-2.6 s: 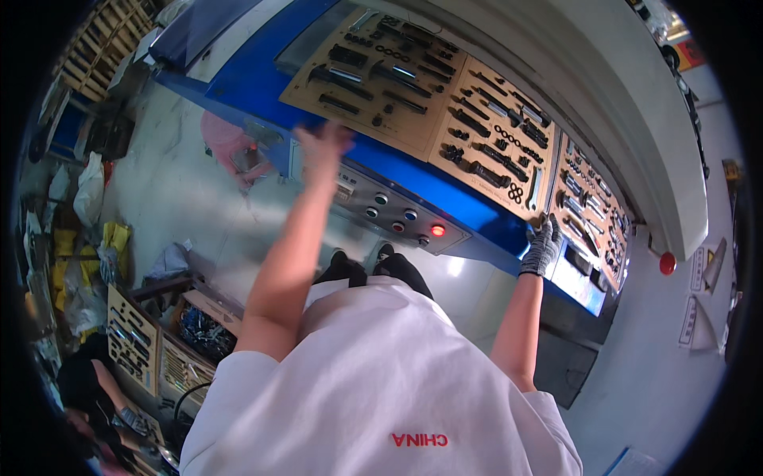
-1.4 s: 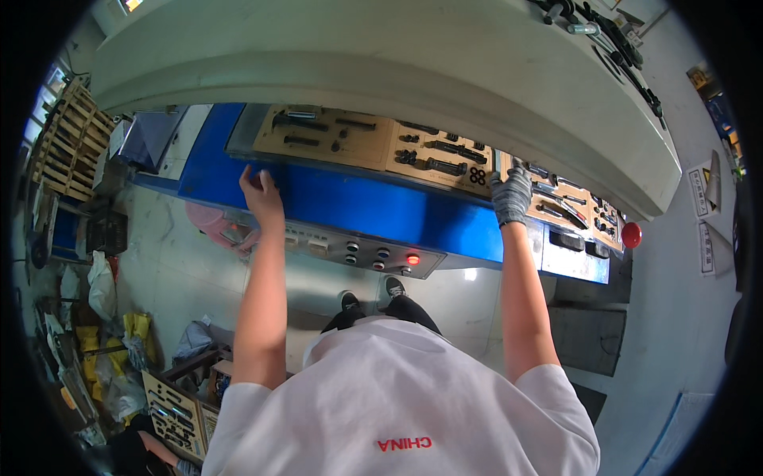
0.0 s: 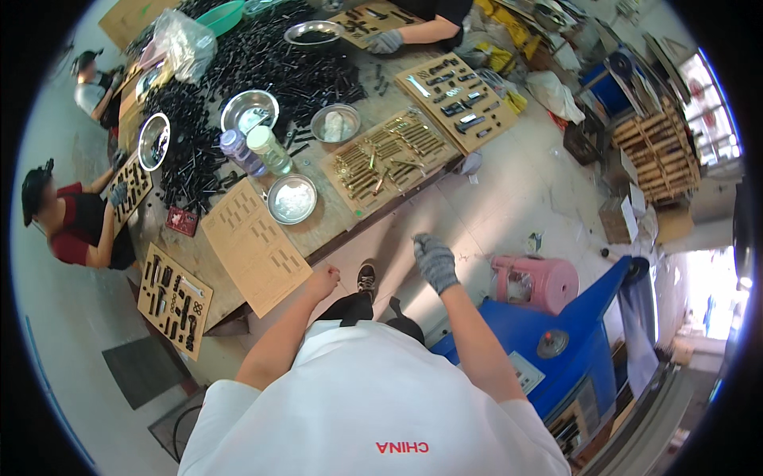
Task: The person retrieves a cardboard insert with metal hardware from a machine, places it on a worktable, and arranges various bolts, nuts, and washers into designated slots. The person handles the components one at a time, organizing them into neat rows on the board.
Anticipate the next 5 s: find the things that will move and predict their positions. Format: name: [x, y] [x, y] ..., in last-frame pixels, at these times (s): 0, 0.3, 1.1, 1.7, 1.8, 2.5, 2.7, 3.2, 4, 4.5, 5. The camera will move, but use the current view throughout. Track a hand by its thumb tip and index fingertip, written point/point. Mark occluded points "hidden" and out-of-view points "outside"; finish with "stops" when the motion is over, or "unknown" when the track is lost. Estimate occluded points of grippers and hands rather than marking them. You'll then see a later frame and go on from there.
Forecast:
gold bolt: hidden hidden [431, 157] [452, 176] [462, 172] [469, 126] [471, 109] hidden hidden hidden hidden
gold bolt: hidden hidden hidden hidden hidden hidden hidden hidden [373, 115] [357, 97] [362, 133]
left hand: [335, 274]/[336, 273] [319, 266]/[322, 264] [404, 187]/[402, 177] [407, 187]/[406, 183] [406, 187]/[406, 184] [435, 170]/[433, 171] [440, 181]/[437, 168] [400, 177]/[401, 176] [347, 182]/[354, 183] [366, 178]/[372, 183] [367, 200]/[373, 215]
right hand: [418, 244]/[416, 238] [409, 169]/[413, 165] [426, 169]/[431, 166] [452, 180]/[454, 182] [459, 176]/[461, 179] [447, 147]/[451, 143] [462, 121]/[462, 120] [403, 180]/[403, 193] [371, 162]/[381, 168] [377, 182]/[384, 192] [378, 211]/[380, 204]

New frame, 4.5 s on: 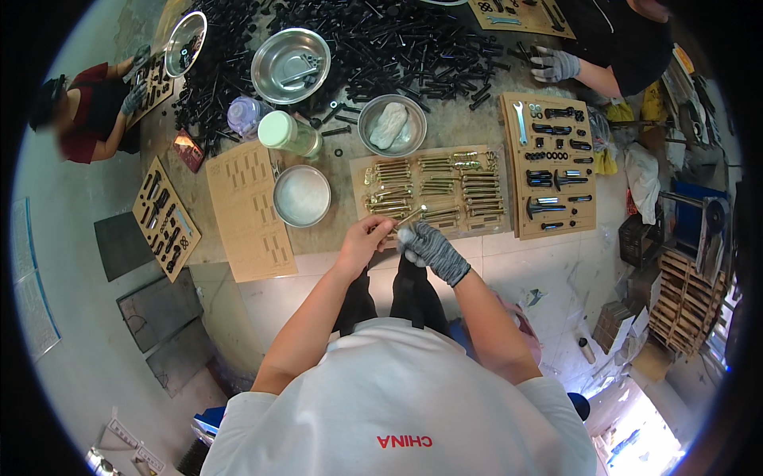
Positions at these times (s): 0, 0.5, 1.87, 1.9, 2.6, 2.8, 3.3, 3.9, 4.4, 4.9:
gold bolt: [396, 228] [392, 246] hidden hidden hidden hidden [263, 184] stops
gold bolt: [410, 215] [410, 215] [387, 257] [386, 259] [305, 247] [282, 243] [228, 234] stops
gold bolt: hidden hidden hidden hidden hidden hidden hidden [318, 264] [277, 268] [261, 222]
left hand: [390, 221]/[396, 225] [384, 232]/[383, 246] [380, 230]/[386, 238] [379, 231]/[385, 239] [263, 264]/[272, 281] [243, 275]/[256, 284] [292, 270]/[302, 273] [305, 257]/[318, 252] [260, 263]/[274, 271] [246, 262]/[257, 264]
right hand: [401, 233]/[403, 243] [389, 251]/[396, 240] [385, 251]/[392, 253] [384, 252]/[391, 254] [289, 275]/[283, 267] [268, 245]/[267, 235] [387, 222]/[387, 215] [330, 255]/[337, 263] [285, 268]/[287, 258] [273, 232]/[271, 222]

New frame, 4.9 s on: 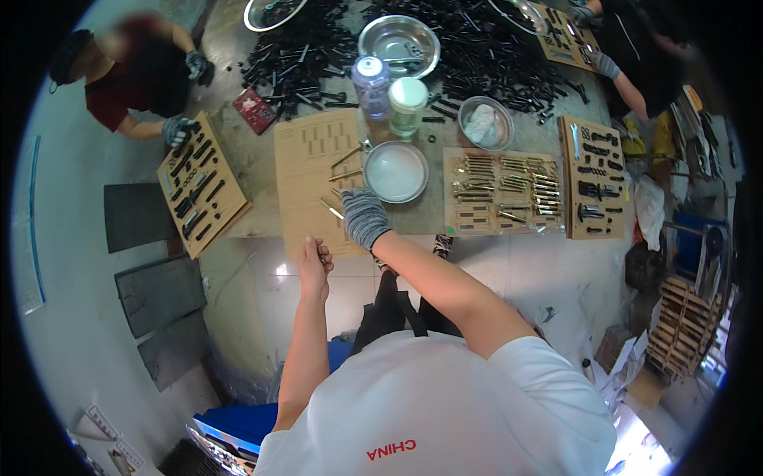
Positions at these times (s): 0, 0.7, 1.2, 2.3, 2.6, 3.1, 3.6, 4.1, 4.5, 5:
gold bolt: hidden hidden [434, 222] [424, 226] [391, 249] [371, 254] [348, 252] [340, 268] [336, 262] [341, 258]
left hand: [311, 238]/[323, 242] [404, 239]/[411, 237] [422, 226]/[424, 227] [403, 238]/[402, 240] [378, 230]/[380, 249] [365, 231]/[364, 253] [326, 234]/[345, 229] [336, 251]/[345, 247] [331, 251]/[337, 247] [303, 255]/[312, 259]
right hand: [347, 209]/[346, 199] [472, 202]/[470, 194] [432, 237]/[434, 237] [417, 242]/[415, 239] [402, 253]/[397, 240] [394, 250]/[381, 242] [365, 256]/[372, 254] [345, 268]/[356, 276] [342, 254]/[347, 269] [347, 256]/[349, 241]

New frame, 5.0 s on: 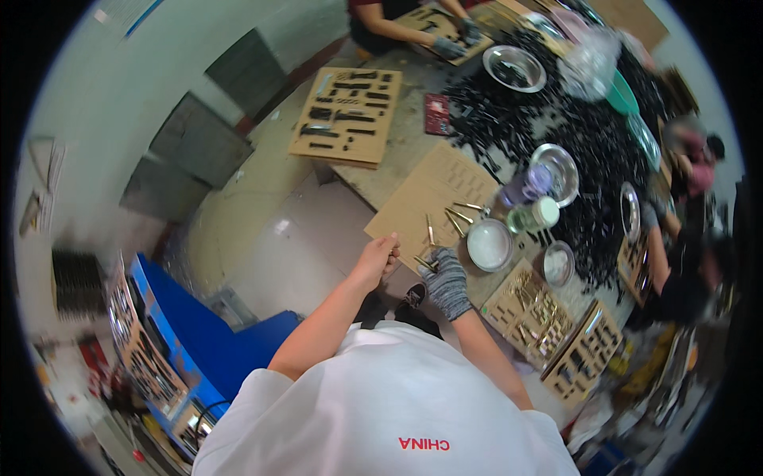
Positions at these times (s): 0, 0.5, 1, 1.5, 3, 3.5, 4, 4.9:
gold bolt: [424, 264] [442, 223] stops
left hand: [395, 238]/[396, 246] [330, 244]/[334, 245] [355, 205]/[359, 210] [331, 278]/[335, 277] [505, 330]/[507, 328] [507, 331]/[502, 332] [503, 318]/[500, 318] [512, 329]/[505, 332]
right hand: [422, 267]/[433, 258] [447, 226]/[448, 224] [447, 315]/[446, 311] [422, 286]/[426, 285] [522, 339]/[513, 338] [497, 343]/[499, 340] [513, 329]/[514, 322] [511, 335]/[504, 333]

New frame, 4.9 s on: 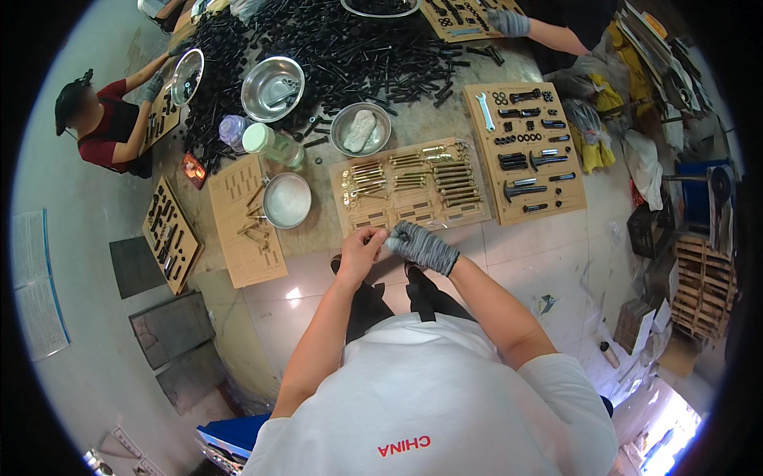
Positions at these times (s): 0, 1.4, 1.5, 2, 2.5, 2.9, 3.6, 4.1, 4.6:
gold bolt: [395, 236] [398, 245] [395, 242] [366, 244] [279, 266] [249, 266] [254, 238] stops
left hand: [383, 232]/[385, 239] [388, 232]/[400, 235] [385, 231]/[395, 235] [352, 236]/[358, 243] [274, 256]/[284, 264] [239, 256]/[249, 267] [275, 262]/[283, 269] [344, 251]/[352, 255] [384, 233]/[393, 237]
right hand: [386, 238]/[389, 239] [401, 250]/[403, 255] [397, 248]/[401, 250] [361, 250]/[371, 258] [278, 267]/[292, 276] [250, 268]/[254, 259] [432, 196]/[435, 192] [450, 206]/[460, 206] [425, 238]/[426, 238]

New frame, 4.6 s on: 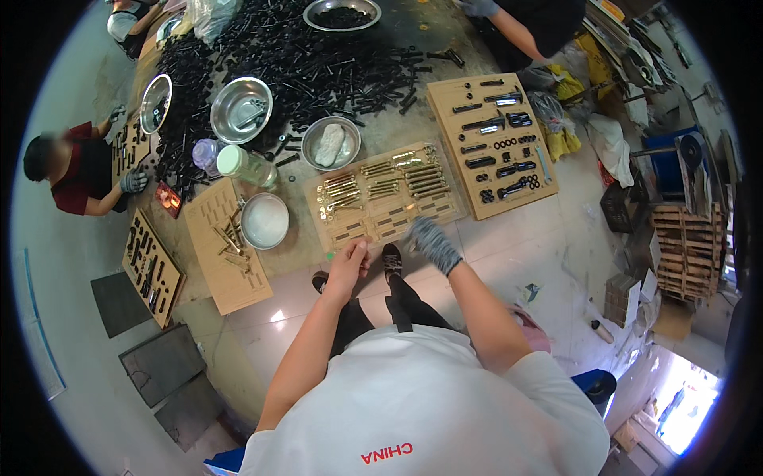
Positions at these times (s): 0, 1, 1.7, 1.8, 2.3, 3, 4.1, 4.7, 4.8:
gold bolt: [407, 240] hidden [401, 218] [383, 242] [371, 248] [326, 270] [221, 256] stops
gold bolt: hidden hidden hidden hidden hidden [422, 193] [420, 185] [343, 254] [342, 251]
left hand: [364, 243]/[373, 245] [345, 234]/[357, 248] [363, 240]/[371, 238] [367, 240]/[375, 237] [368, 240]/[374, 240] [328, 259]/[333, 264] [299, 274]/[310, 275] [330, 247]/[339, 246] [334, 247]/[343, 248]
right hand: [404, 244]/[405, 244] [416, 210]/[420, 203] [407, 230]/[406, 218] [394, 247]/[394, 234] [377, 250]/[386, 251] [334, 267]/[341, 262] [422, 199]/[421, 189] [356, 253]/[358, 261] [351, 250]/[358, 261]

